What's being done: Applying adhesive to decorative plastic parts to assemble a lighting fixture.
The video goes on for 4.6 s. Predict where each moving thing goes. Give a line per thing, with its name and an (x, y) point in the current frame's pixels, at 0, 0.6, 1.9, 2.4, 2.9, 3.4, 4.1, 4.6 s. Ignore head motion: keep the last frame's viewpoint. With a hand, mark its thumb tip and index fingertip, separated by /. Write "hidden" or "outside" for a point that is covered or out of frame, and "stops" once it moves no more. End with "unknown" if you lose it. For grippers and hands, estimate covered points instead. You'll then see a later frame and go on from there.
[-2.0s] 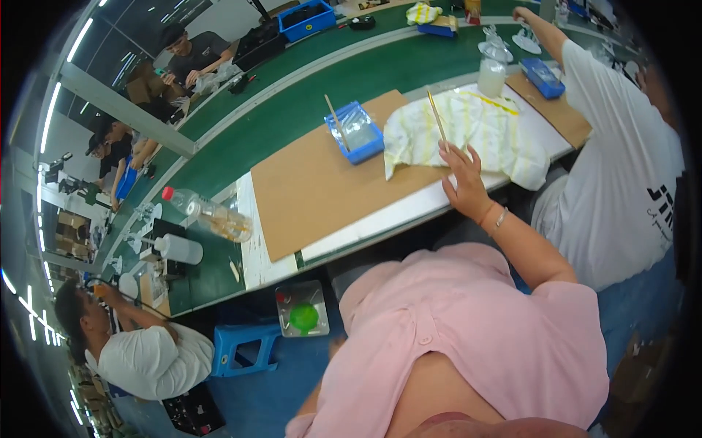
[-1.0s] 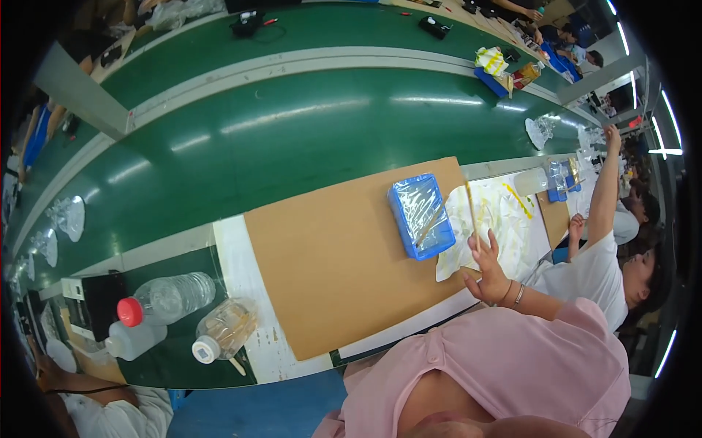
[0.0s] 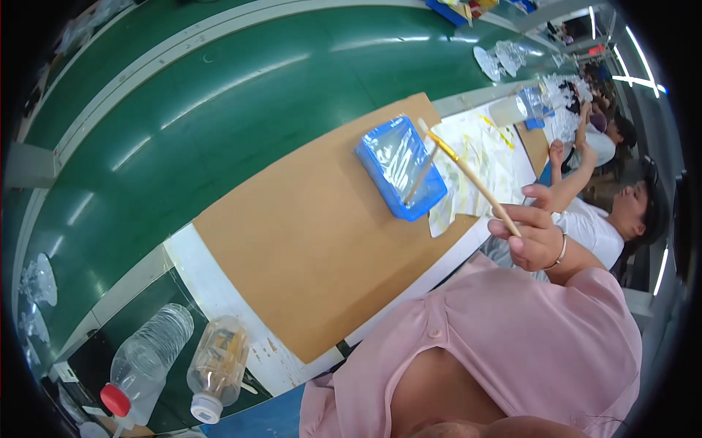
wooden brush with yellow tip: (469, 177) (490, 175) (478, 159) (470, 164) (463, 168) (475, 174) (489, 180) (482, 166)
left hand: (326, 337)/(319, 329) (322, 341)/(313, 332) (330, 170)/(324, 162) (353, 180)/(341, 166) (357, 182)/(346, 168) (389, 190)/(384, 178) (384, 200)/(390, 178) (388, 189)/(385, 171)
right hand: (503, 240)/(504, 244) (520, 160)/(509, 164) (484, 131)/(483, 129) (465, 151)/(472, 149) (461, 162)/(470, 160) (490, 168)/(489, 162) (528, 175)/(518, 170) (521, 179)/(509, 174)

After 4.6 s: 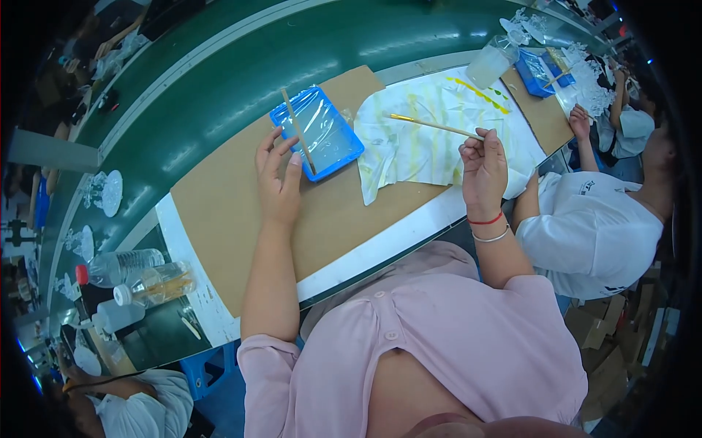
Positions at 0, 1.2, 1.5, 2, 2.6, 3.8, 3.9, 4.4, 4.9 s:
wooden brush with yellow tip: (437, 126) (329, 68) (324, 70) (327, 56) (303, 58) (316, 40) (325, 40) (342, 49) (352, 75)
plain wooden glue stick: (297, 130) (297, 130) (317, 125) (337, 122) (289, 170) (307, 202) (306, 198) (305, 192) (306, 187)
left hand: (295, 156)/(297, 142) (311, 159)/(303, 151) (317, 160)/(308, 153) (317, 151)/(308, 137) (306, 171)/(295, 161) (315, 182)/(314, 173) (314, 181)/(314, 172) stops
right hand: (495, 135)/(479, 132) (344, 113)/(343, 88) (345, 118)/(343, 89) (347, 104)/(343, 76) (323, 134)/(315, 81) (331, 129)/(326, 65) (338, 128)/(336, 66) (348, 135)/(351, 74) (359, 144)/(361, 101)

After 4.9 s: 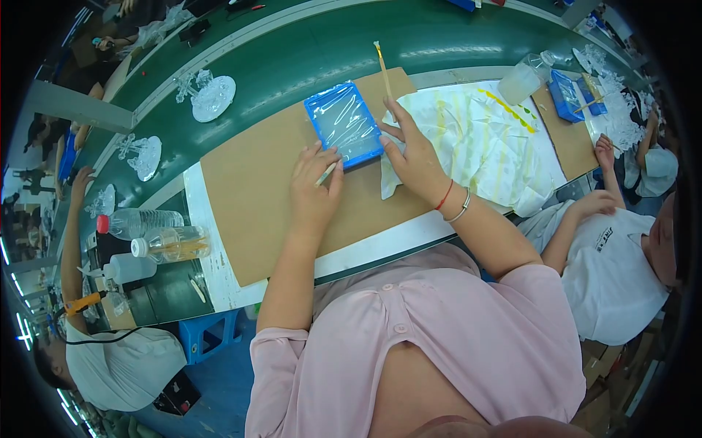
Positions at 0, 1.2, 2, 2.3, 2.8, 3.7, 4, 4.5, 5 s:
wooden brush with yellow tip: (385, 74) (401, 79) (412, 80) (411, 77) (430, 77) (400, 130) (378, 127) (367, 125) (372, 119)
plain wooden glue stick: (327, 172) (305, 152) stops
clear plastic ornament on round white base: (209, 96) (209, 96) (209, 96) (271, 49) (136, 175) (308, 234) (319, 222) (332, 210) (335, 212)
left hand: (338, 165)/(338, 158) (316, 146)/(304, 141) (236, 87)/(225, 85) (219, 66)/(213, 69) (85, 203)/(80, 200) (326, 194)/(319, 178) (326, 200)/(322, 189) (300, 201)/(305, 187) (315, 209)/(310, 197)
right hand: (384, 140)/(391, 100) (414, 157)/(421, 122) (471, 105)/(455, 91) (469, 105)/(454, 92) (485, 103)/(472, 91) (442, 97)/(445, 102) (385, 100)/(397, 101) (372, 108)/(382, 111) (369, 107)/(382, 106)

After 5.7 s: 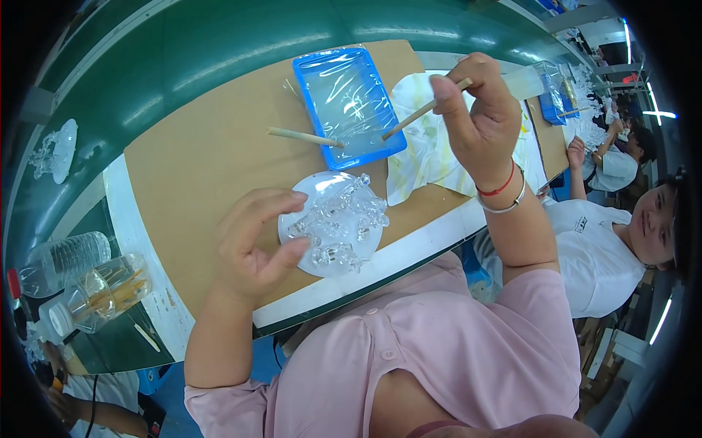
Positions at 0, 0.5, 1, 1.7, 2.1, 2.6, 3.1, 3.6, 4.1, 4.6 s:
wooden brush with yellow tip: (424, 109) (439, 119) (417, 132) (416, 132) (444, 121) (446, 120) (451, 121) (431, 218) (382, 241) (356, 229)
clear plastic ornament on round white base: (332, 223) (331, 223) (321, 226) (275, 197) (285, 205) (299, 224) (293, 224) (298, 223) (304, 212) (296, 212)
left hand: (304, 226)/(296, 197) (308, 226)/(304, 209) (302, 224)/(300, 204) (235, 190)/(227, 162) (253, 200)/(248, 178) (278, 220)/(270, 187) (269, 220)/(257, 184) (273, 224)/(266, 182) (229, 248)/(238, 184) (259, 238)/(255, 187)
right hand: (432, 81)/(446, 86) (491, 99)/(480, 91) (443, 124)/(438, 115) (444, 121)/(436, 116) (496, 102)/(485, 99) (503, 99)/(492, 101) (522, 111)/(506, 115) (529, 204)/(507, 199) (433, 285)/(438, 247) (397, 284)/(406, 238)

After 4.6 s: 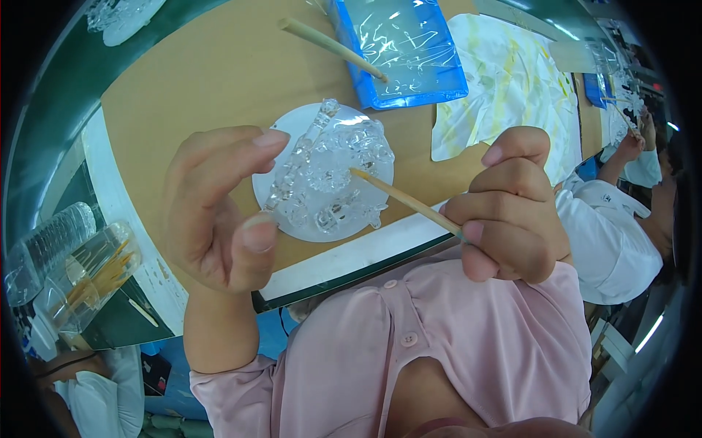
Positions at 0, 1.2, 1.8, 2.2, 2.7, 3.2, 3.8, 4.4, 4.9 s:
wooden brush with yellow tip: (411, 204) (359, 241) (359, 249) (351, 259) (382, 234) (355, 267) (364, 265) (358, 233) (402, 207)
clear plastic ornament on round white base: (322, 172) (294, 199) (290, 205) (295, 228) (281, 253) (293, 231) (291, 242) (282, 200) (293, 196)
left hand: (267, 221)/(261, 136) (310, 194)/(311, 123) (320, 191)/(317, 116) (290, 168)/(308, 106) (287, 208)/(310, 156) (284, 159)/(302, 114) (305, 186)/(315, 118) (311, 219)/(337, 139) (325, 228)/(340, 147)
right hand: (462, 290)/(480, 227) (394, 299)/(418, 242) (369, 298)/(420, 278) (377, 362)/(408, 314) (388, 277)/(412, 221) (334, 282)/(343, 244) (358, 282)/(370, 249) (342, 242)/(359, 229) (395, 216)/(387, 197)

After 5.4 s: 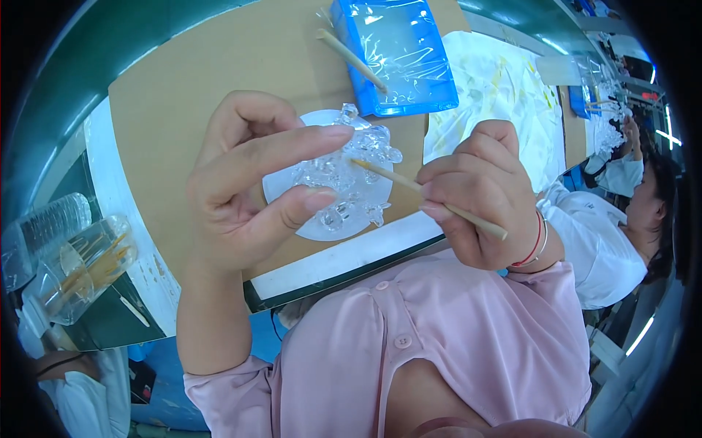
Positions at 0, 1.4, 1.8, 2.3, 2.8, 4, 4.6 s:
wooden brush with yellow tip: (426, 193) (451, 170) (452, 158) (463, 169) (461, 185) (463, 210) (458, 210)
clear plastic ornament on round white base: (330, 175) (337, 177) (343, 174) (357, 171) stops
left hand: (332, 217)/(333, 140) (327, 208)/(328, 133) (320, 210)/(320, 136) (291, 208)/(284, 119) (282, 199)/(274, 114) (298, 201)/(284, 116) (295, 202)/(284, 119)
right hand: (433, 200)/(435, 192) (423, 168)/(431, 159) (440, 161)/(443, 149) (465, 174)/(464, 165) (463, 191)/(465, 186) (469, 218)/(471, 210) (465, 221)/(469, 214)

